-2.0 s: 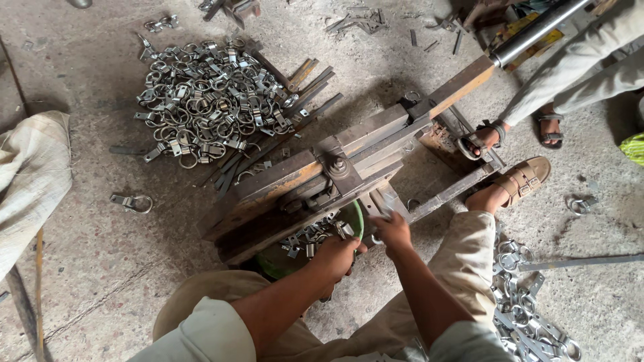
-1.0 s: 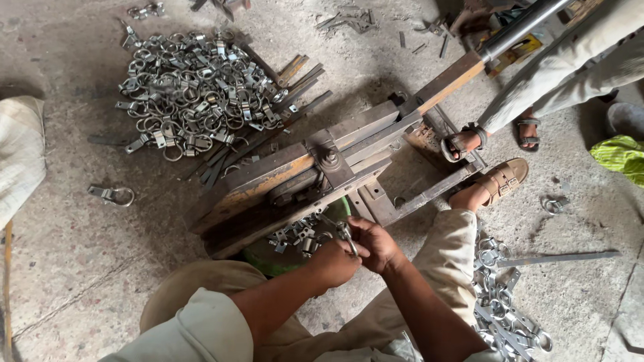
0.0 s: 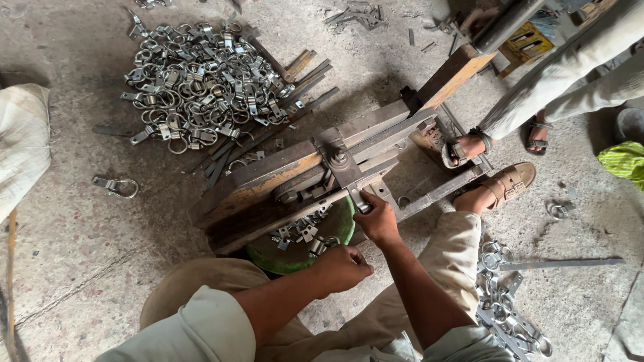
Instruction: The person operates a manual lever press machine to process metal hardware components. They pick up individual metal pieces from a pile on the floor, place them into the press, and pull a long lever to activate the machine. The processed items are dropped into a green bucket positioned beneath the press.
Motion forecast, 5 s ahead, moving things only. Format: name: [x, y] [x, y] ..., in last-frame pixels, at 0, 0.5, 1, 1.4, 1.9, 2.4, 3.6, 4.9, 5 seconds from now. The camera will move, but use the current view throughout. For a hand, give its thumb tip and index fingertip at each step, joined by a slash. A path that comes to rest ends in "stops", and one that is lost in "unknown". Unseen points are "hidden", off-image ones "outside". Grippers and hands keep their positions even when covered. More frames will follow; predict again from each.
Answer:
metal ring hasp: [361, 203] [368, 204] [368, 185] [355, 196] [356, 196] [408, 229] hidden hidden hidden
metal ring hasp: hidden hidden hidden hidden hidden hidden [371, 193] [360, 204] [359, 203]
left hand: [372, 272]/[362, 275] [371, 275]/[360, 276] [370, 272]/[357, 274] [365, 271]/[359, 271] [353, 260]/[360, 259] [361, 257]/[359, 252] [353, 256]/[357, 257] stops
right hand: [356, 215]/[363, 192] [362, 216]/[372, 198] [362, 201]/[373, 184] [346, 204]/[359, 184] [347, 203]/[357, 187] [404, 216]/[400, 217] [368, 212]/[378, 193] [356, 217]/[365, 196] [357, 217]/[365, 196]

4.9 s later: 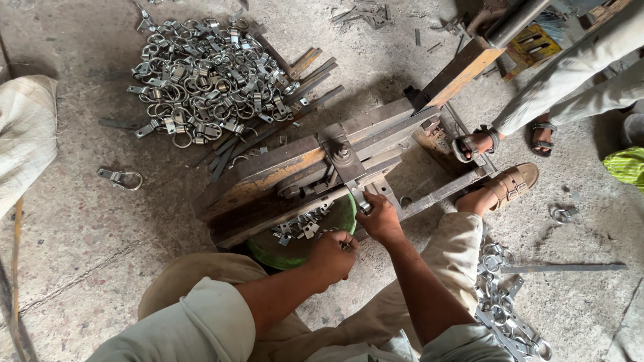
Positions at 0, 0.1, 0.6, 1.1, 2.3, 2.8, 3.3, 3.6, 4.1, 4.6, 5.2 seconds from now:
metal ring hasp: [361, 201] [360, 200] [358, 203] [358, 203] [358, 193] [353, 195] [355, 199] [355, 197] [354, 195] stops
right hand: [357, 214]/[366, 194] [358, 214]/[366, 193] [354, 214]/[363, 194] [354, 215]/[363, 193] [351, 207]/[360, 188] [351, 207]/[358, 189] [352, 208]/[359, 189] [353, 206]/[360, 187] stops

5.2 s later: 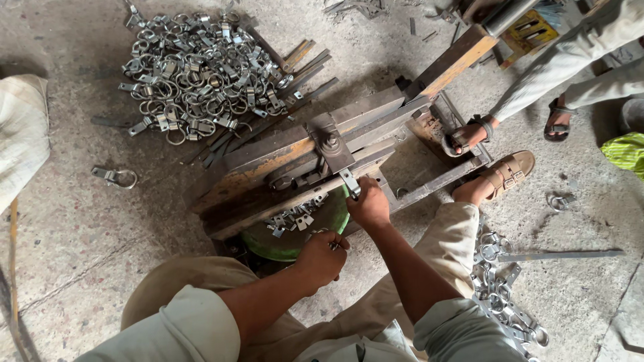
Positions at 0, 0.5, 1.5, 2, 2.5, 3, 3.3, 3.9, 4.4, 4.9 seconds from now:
metal ring hasp: [352, 186] [354, 192] [351, 186] [349, 185] [345, 178] [349, 179] [386, 229] hidden hidden hidden
metal ring hasp: hidden hidden hidden hidden hidden hidden hidden [344, 235] [341, 247] [364, 291]
handful of metal ring hasps: [334, 244] [334, 248] [335, 249] [334, 250] [332, 250] [321, 243] [318, 240] [327, 242] [273, 267] [149, 185]
left hand: [344, 254]/[347, 251] [346, 257]/[349, 256] [347, 258]/[350, 256] [347, 258]/[350, 256] [339, 257]/[349, 256] [331, 249]/[337, 250] [326, 248]/[335, 248] [335, 242]/[342, 244] [251, 225]/[261, 225] [238, 195]/[199, 176]
right hand: [350, 197]/[359, 184] [351, 201]/[360, 189] [342, 191]/[354, 177] [340, 191]/[352, 183] [339, 187]/[351, 175] [342, 192]/[354, 180] [387, 224]/[382, 222] [343, 215]/[335, 216] [342, 239]/[334, 230] [357, 286]/[352, 277]

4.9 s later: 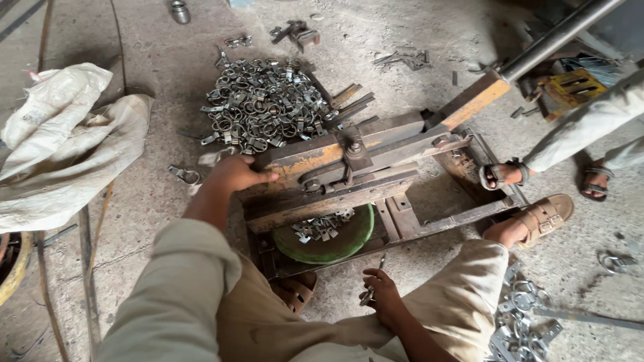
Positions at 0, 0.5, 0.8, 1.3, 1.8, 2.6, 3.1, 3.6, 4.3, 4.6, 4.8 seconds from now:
metal ring hasp: [372, 286] [391, 293] [362, 200] [270, 151] [270, 153] [399, 244] [390, 200] [380, 202] [372, 205] [376, 204] [380, 204]
handful of metal ring hasps: [214, 159] hidden hidden hidden hidden [327, 165] hidden hidden hidden hidden hidden
left hand: [273, 175]/[249, 161] [271, 185]/[244, 160] [275, 192]/[244, 167] [268, 190]/[254, 174] [259, 201]/[252, 190] [308, 153]/[322, 164] [396, 218]/[387, 224] [394, 226]/[386, 229] [399, 233]/[391, 236] [394, 233]/[386, 235] [394, 231]/[386, 234]
right hand: [366, 279]/[364, 272] [383, 289]/[382, 275] [366, 225]/[385, 193] [284, 167]/[282, 158] [286, 174]/[279, 158] [400, 224]/[393, 228] [385, 220]/[397, 203] [374, 219]/[387, 199] [365, 220]/[375, 198] [371, 217]/[378, 201] [374, 218]/[386, 201]

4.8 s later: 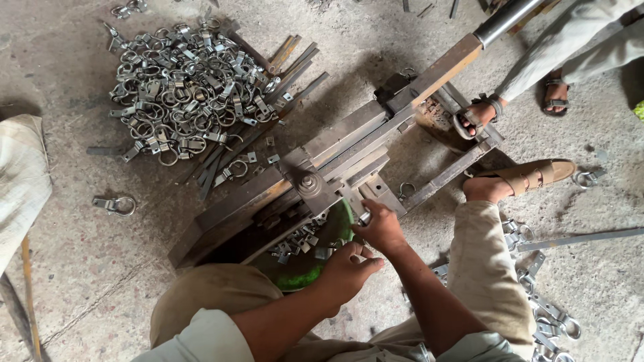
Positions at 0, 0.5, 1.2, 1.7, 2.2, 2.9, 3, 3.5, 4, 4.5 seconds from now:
metal ring hasp: [356, 206] [353, 192] [343, 202] [345, 201] [370, 205] hidden hidden hidden hidden hidden
metal ring hasp: hidden hidden hidden hidden hidden [361, 236] [359, 243] [365, 198] [353, 191] [342, 199]
handful of metal ring hasps: hidden [341, 259] [355, 253] [353, 251] [352, 252] [354, 252] [354, 252] [355, 253] [332, 261] [326, 259]
left hand: [382, 264]/[371, 261] [377, 267]/[370, 262] [375, 264]/[367, 254] [360, 254]/[363, 249] [357, 258]/[359, 248] [364, 246]/[365, 243] [371, 254]/[373, 251] [366, 255]/[368, 251] [315, 211]/[330, 216] [321, 201]/[329, 206]
right hand: [351, 226]/[362, 201] [345, 208]/[357, 187] [331, 214]/[345, 192] [334, 215]/[347, 193] [365, 221]/[371, 211] [363, 225]/[356, 231] [363, 232]/[352, 237] [363, 211]/[368, 205] [353, 211]/[363, 188] [342, 216]/[349, 200]

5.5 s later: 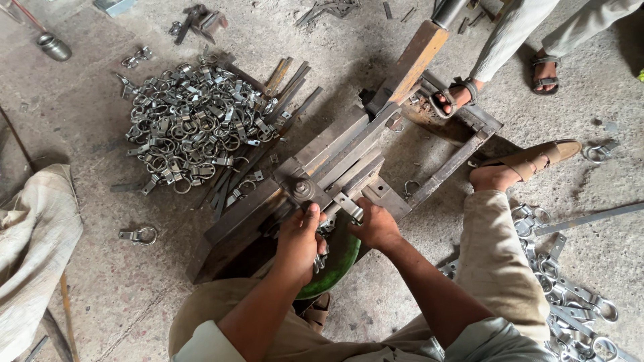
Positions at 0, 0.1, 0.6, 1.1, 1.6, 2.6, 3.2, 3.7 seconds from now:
metal ring hasp: [349, 207] [348, 207] [358, 190] [346, 202] [345, 203] [398, 174] hidden hidden
metal ring hasp: hidden hidden hidden hidden hidden hidden [353, 243] [362, 207]
handful of metal ring hasps: [320, 259] [319, 261] [319, 262] [320, 263] [322, 263] [327, 278] hidden hidden
left hand: [311, 206]/[322, 213] [311, 206]/[321, 214] [309, 204]/[319, 214] [315, 204]/[326, 214] [316, 205]/[326, 214] [337, 218]/[344, 222] [393, 291]/[380, 277] [319, 213]/[320, 216]
right hand: [349, 228]/[359, 206] [349, 229]/[360, 206] [357, 213]/[369, 192] [343, 219]/[351, 192] [341, 219]/[349, 194] [404, 188]/[406, 166] [369, 228]/[355, 229] [355, 214]/[363, 190]

